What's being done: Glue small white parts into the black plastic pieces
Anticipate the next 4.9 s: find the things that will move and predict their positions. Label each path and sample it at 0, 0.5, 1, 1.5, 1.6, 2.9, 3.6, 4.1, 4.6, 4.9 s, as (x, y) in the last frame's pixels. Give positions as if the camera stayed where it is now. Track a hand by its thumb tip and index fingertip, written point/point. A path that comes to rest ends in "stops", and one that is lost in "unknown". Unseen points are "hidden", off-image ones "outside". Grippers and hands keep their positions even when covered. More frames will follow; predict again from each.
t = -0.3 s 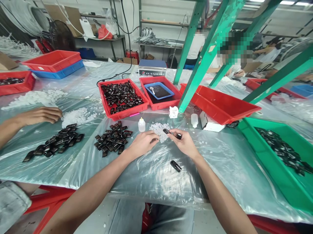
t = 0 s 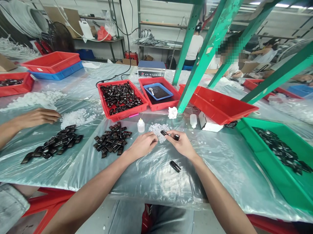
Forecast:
handful of black plastic pieces: (174, 136) (172, 139) (171, 141) (170, 145) (170, 147) (172, 138) (172, 138) (171, 140) stops
left hand: (157, 141)/(158, 144) (160, 134)/(158, 135) (161, 138)/(159, 138) (162, 138)/(161, 134) (165, 142)/(164, 135) (158, 138)/(160, 135) (155, 137)/(154, 140) (159, 133)/(158, 136) (160, 137)/(163, 139) (159, 137)/(162, 137)
right hand: (165, 135)/(166, 136) (163, 139)/(162, 139) (163, 140)/(161, 140) (168, 128)/(163, 139) (167, 129)/(161, 141) (163, 137)/(164, 139) (163, 136)/(164, 138) (162, 138)/(163, 140) stops

